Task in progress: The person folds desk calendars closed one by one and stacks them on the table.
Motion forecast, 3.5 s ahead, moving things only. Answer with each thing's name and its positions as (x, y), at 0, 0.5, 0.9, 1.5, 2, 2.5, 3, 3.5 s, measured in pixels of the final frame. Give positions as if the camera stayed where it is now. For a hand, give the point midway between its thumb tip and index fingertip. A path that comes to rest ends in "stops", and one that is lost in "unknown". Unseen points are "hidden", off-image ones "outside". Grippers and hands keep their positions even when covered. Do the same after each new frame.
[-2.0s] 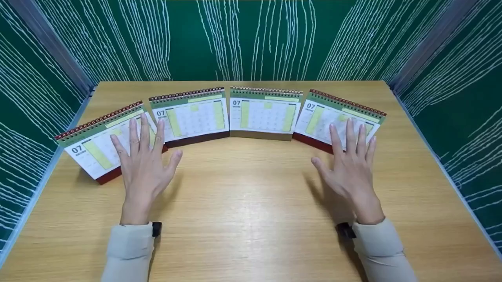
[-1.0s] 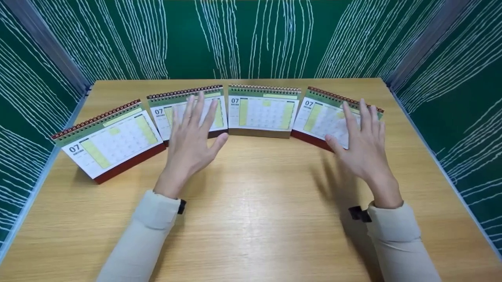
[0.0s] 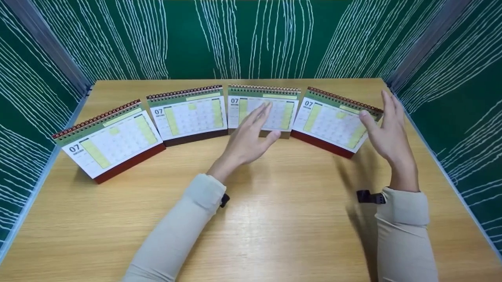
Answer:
left hand: (286, 114) (305, 117) (314, 118) (318, 114) stops
right hand: (384, 98) (392, 98) (392, 101) (386, 108) (387, 110) (385, 110) (384, 107) (387, 105)

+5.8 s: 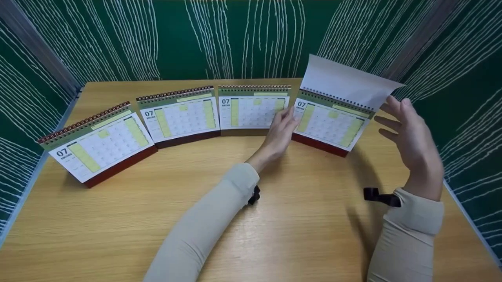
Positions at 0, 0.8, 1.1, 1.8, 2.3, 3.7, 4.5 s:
right hand: (405, 94) (392, 107) (389, 111) (384, 115) (383, 115) (376, 118) (374, 112)

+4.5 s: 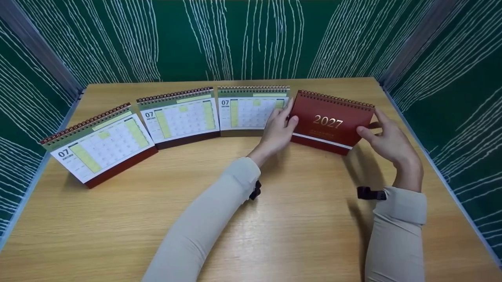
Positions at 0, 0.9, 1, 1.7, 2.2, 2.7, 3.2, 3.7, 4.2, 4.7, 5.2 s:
red 2027 spiral desk calendar: (329, 122) (329, 123) (329, 123) (331, 126) (332, 130) (318, 134) (287, 138) (258, 146) (246, 153) (245, 156) (245, 158)
left hand: (304, 105) (305, 104) (305, 105) (305, 107) (302, 111) (287, 115) (257, 117) (230, 126) (219, 133) (219, 133) (220, 137)
right hand: (372, 113) (368, 112) (368, 112) (378, 108) (381, 107) (365, 110) (332, 114) (301, 122) (287, 128) stops

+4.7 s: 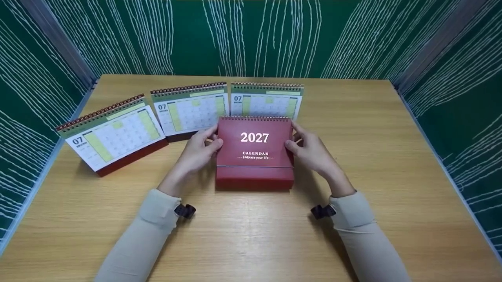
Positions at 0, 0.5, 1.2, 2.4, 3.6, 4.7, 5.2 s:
red 2027 spiral desk calendar: (255, 153) (254, 155) (254, 159) (253, 166) stops
left hand: (230, 129) (231, 133) (232, 137) (236, 143) (235, 143) (245, 132) (251, 138)
right hand: (297, 128) (297, 129) (294, 133) (289, 142) (291, 141) (283, 134) (275, 142)

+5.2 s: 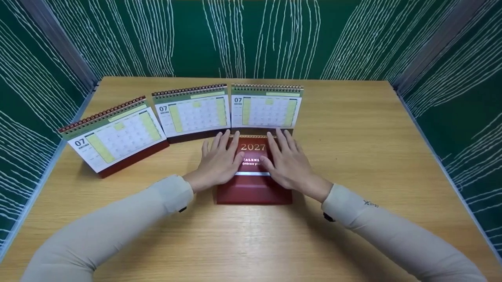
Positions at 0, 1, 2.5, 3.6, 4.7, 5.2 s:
left hand: (251, 140) (253, 150) (253, 152) (254, 153) (247, 155) (240, 142)

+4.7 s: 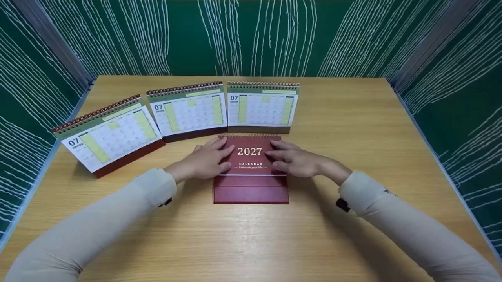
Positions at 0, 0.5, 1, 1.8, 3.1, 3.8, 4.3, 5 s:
left hand: (244, 153) (237, 140) (223, 138) (223, 147) (229, 153) (231, 154) (228, 155) (231, 145)
right hand: (279, 156) (290, 143) (302, 139) (303, 148) (294, 151) (293, 152) (291, 150) (294, 145)

